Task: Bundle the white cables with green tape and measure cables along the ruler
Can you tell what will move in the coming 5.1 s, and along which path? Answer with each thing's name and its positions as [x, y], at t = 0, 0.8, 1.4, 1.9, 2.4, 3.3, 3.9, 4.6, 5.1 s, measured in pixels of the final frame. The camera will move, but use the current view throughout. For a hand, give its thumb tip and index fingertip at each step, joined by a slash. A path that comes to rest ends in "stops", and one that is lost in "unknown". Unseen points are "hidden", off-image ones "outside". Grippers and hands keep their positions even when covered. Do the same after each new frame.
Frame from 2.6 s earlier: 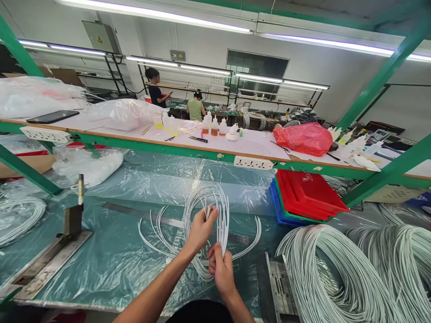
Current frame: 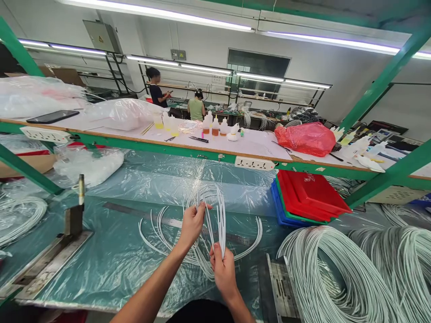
bundle of white cables: [206, 228] [207, 228] [211, 225] [211, 225] [210, 225] [210, 227] [212, 226] [214, 224] [212, 228]
left hand: [207, 203]/[210, 210] [205, 201]/[205, 211] [230, 224]/[224, 229] [229, 228]/[225, 222] [227, 227]/[225, 220] [225, 222]/[220, 212] [228, 228]/[223, 239] [221, 228]/[221, 238] [215, 209]/[215, 219]
right hand: [217, 243]/[210, 257] [217, 240]/[208, 253] [223, 237]/[215, 249] [229, 235]/[217, 241] unknown

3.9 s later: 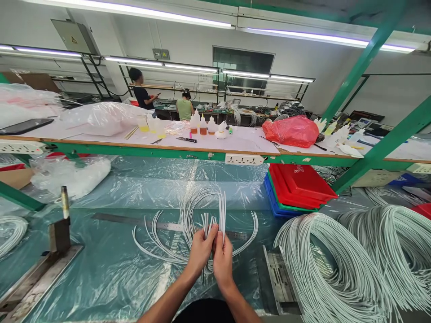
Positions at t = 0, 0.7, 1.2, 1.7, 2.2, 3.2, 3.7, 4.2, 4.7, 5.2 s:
bundle of white cables: [205, 226] [207, 223] [205, 228] [203, 224] [206, 229] [202, 232] [202, 231] [202, 233] [201, 235] [200, 237]
left hand: [220, 225]/[217, 237] [214, 227]/[215, 236] [206, 208]/[208, 218] [217, 210]/[214, 222] [210, 207]/[209, 221] [208, 199]/[209, 206] [200, 194]/[208, 204] [201, 194]/[198, 204] [197, 195]/[199, 197] [194, 194]/[194, 199]
right hand: [219, 232]/[210, 230] [222, 231]/[212, 234] [222, 235]/[214, 244] [217, 237]/[209, 241] [225, 235]/[217, 245] [216, 247]/[208, 251] [212, 250]/[206, 248] [209, 250]/[201, 251] [210, 248]/[199, 250] [220, 245]/[214, 233]

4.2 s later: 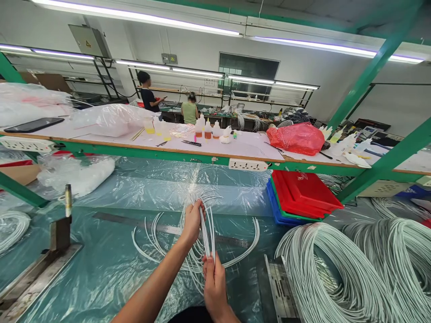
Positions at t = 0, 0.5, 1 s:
right hand: [210, 258]/[202, 258] [211, 256]/[200, 257] [222, 252]/[215, 239]

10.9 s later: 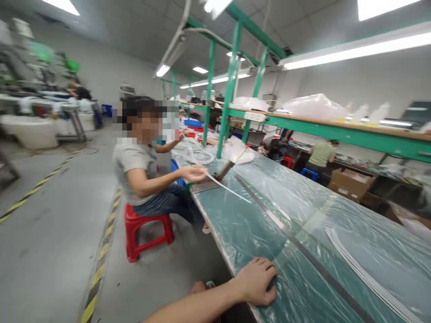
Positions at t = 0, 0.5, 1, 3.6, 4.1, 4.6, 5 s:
single white cable: [226, 188] [226, 188] hidden hidden [338, 311] outside outside

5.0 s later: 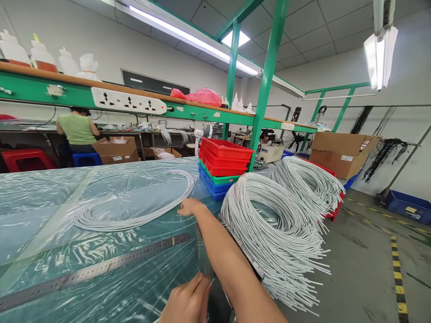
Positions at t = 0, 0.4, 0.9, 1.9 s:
left hand: [201, 284]/[213, 289] [204, 290]/[212, 297] [220, 298]/[209, 307] [218, 293]/[207, 306]
right hand: [178, 214]/[182, 214] [181, 218]/[184, 220] [180, 226]/[183, 230] [181, 228]/[183, 230]

